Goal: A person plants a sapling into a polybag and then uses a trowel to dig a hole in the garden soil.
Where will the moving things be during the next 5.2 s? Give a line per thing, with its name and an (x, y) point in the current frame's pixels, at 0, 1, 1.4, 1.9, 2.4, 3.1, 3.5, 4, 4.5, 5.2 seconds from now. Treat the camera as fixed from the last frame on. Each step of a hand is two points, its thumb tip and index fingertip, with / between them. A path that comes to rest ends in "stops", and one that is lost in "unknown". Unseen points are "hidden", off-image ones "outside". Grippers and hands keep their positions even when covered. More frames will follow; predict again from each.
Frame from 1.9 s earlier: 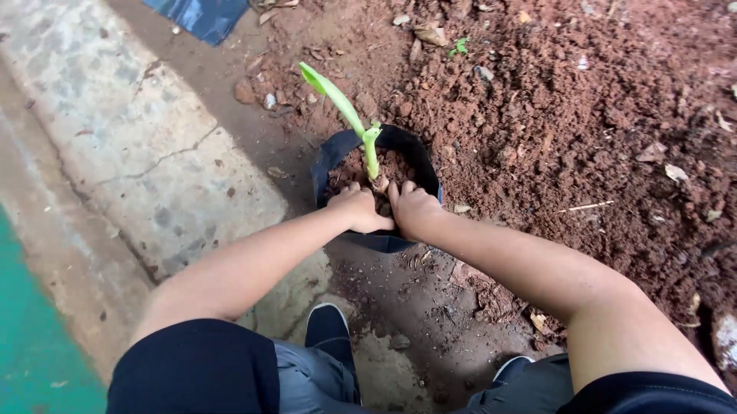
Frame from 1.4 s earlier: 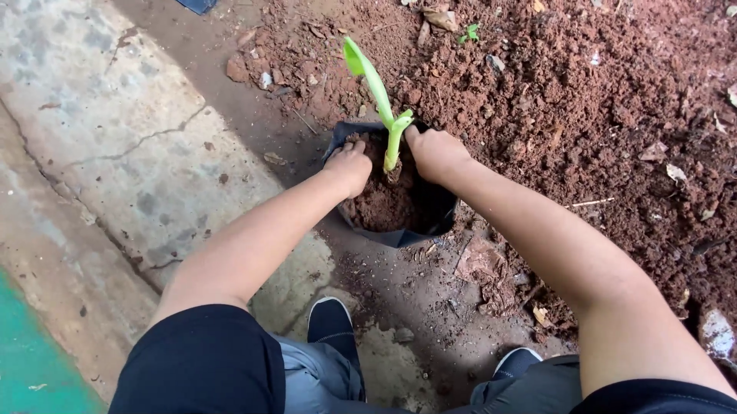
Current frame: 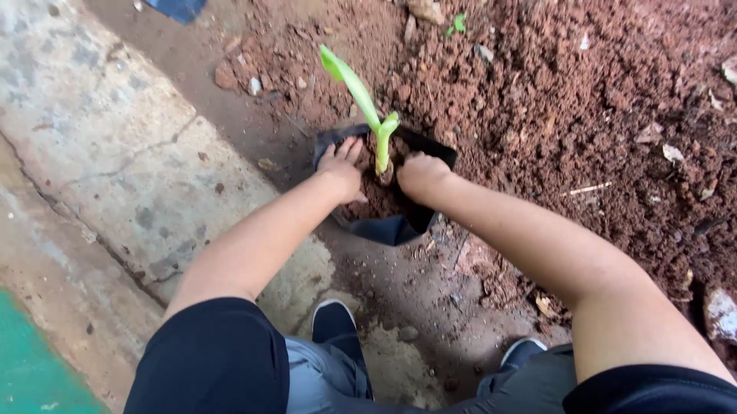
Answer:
left hand: (366, 199)/(355, 170) (524, 221)/(512, 209) (527, 158)/(496, 153) (497, 136)/(470, 133) (522, 131)/(504, 126) (518, 117)/(490, 124) (531, 128)/(495, 147) (506, 120)/(461, 142) (363, 179)/(347, 183) (397, 215)/(365, 178)
right hand: (416, 182)/(411, 177) (521, 157)/(495, 145) (577, 154)/(593, 163) outside (574, 68)/(595, 55) (527, 116)/(536, 99) (557, 119)/(544, 133) (567, 91)/(554, 102) (394, 144)/(393, 144) (418, 197)/(392, 172)

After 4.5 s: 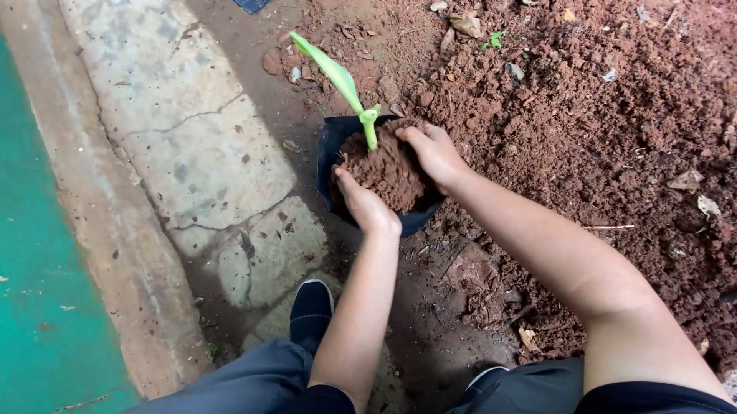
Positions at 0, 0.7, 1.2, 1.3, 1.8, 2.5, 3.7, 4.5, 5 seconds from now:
left hand: (341, 162)/(336, 167) (383, 210)/(363, 169) (385, 197)/(367, 187) (414, 188)/(386, 168) (536, 217)/(493, 191) (513, 203)/(509, 194) (388, 213)/(379, 200) (368, 210)/(359, 198) (362, 243)/(353, 241)
right hand: (382, 137)/(388, 139) (409, 197)/(390, 168) (424, 154)/(411, 153) (464, 123)/(452, 113) (602, 172)/(630, 154) (542, 200)/(540, 195) (408, 169)/(406, 149) (388, 187)/(397, 161) (406, 214)/(402, 174)

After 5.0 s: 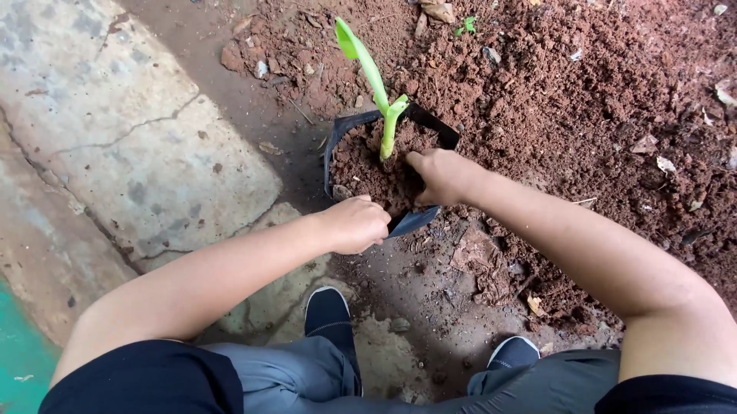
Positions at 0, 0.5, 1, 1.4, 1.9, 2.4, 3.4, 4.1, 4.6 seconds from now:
left hand: (385, 241)/(375, 240) (346, 144)/(346, 131) (326, 175)/(309, 186) (319, 186)/(299, 177) (331, 187)/(325, 184) (291, 146)/(281, 157) (354, 191)/(375, 158) (357, 187)/(363, 153) (364, 199)/(366, 154)
right hand: (423, 206)/(412, 165) (438, 139)/(456, 104) (432, 160)/(456, 173) (427, 168)/(458, 183) (430, 171)/(446, 177) (396, 196)/(409, 197) (390, 160)/(373, 117) (378, 224)/(405, 195) (414, 181)/(390, 151)

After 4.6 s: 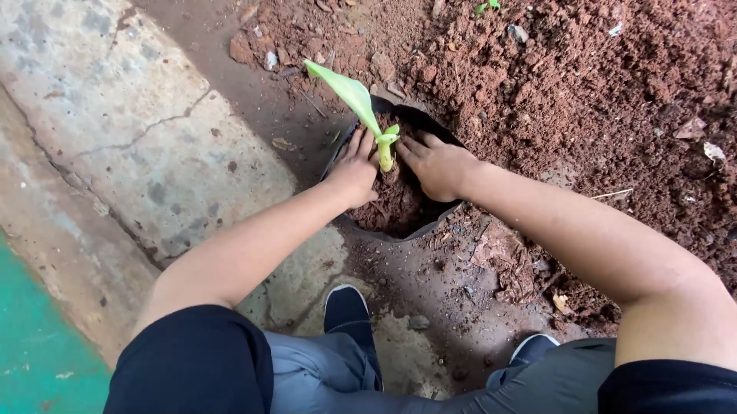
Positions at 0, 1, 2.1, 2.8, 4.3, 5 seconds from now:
left hand: (377, 198)/(377, 150) (423, 221)/(409, 213) (525, 144)/(521, 136) (526, 169)/(523, 159) (429, 183)/(429, 154) (532, 229)/(529, 223)
right hand: (428, 178)/(402, 147) (484, 137)/(480, 136) (536, 156)/(531, 145) (541, 160)/(534, 154) (468, 157)/(472, 154) (548, 264)/(535, 231)

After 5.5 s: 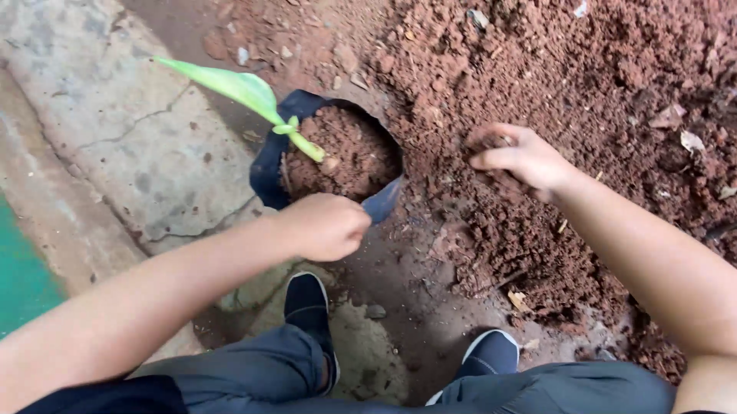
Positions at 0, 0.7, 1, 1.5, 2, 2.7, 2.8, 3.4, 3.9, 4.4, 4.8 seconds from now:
left hand: (357, 240)/(345, 240) (289, 152)/(303, 114) (305, 171)/(325, 138) (318, 215)/(308, 149) (334, 209)/(317, 149) (327, 191)/(324, 159) (324, 185)/(328, 145) (279, 160)/(260, 151) (268, 175)/(267, 176) (272, 172)/(268, 175) (278, 161)/(273, 172)
right hand: (473, 163)/(470, 139) (358, 147)/(354, 136) (358, 159)/(362, 144) (334, 223)/(338, 179) (368, 199)/(364, 176) (383, 149)/(432, 149) (361, 153)/(382, 147) (376, 137)/(402, 121) (362, 139)/(375, 133) (384, 120)/(386, 116) (361, 124)/(375, 120)

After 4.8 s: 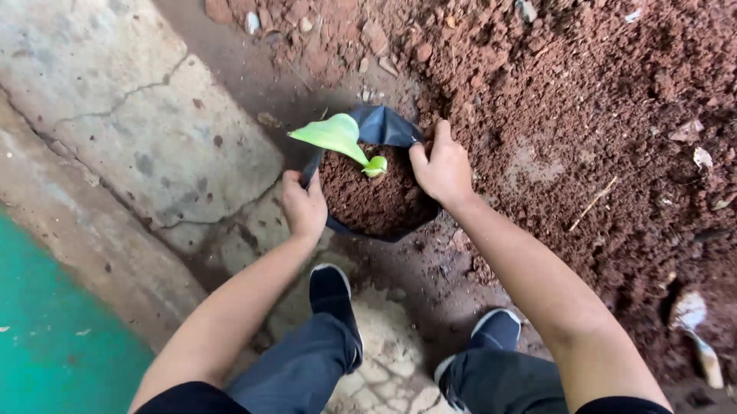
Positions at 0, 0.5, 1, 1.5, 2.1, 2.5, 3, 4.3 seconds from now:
black polybag with soil and green sapling: (372, 176) (369, 178) (303, 270) (238, 87) outside outside outside outside
left hand: (315, 171)/(308, 180) (299, 175)/(313, 200) (202, 239)/(217, 258) (92, 40)/(120, 79) outside outside outside outside
right hand: (414, 146)/(425, 139) (425, 147)/(424, 158) (389, 234)/(395, 243) (362, 25)/(363, 72) outside outside outside outside

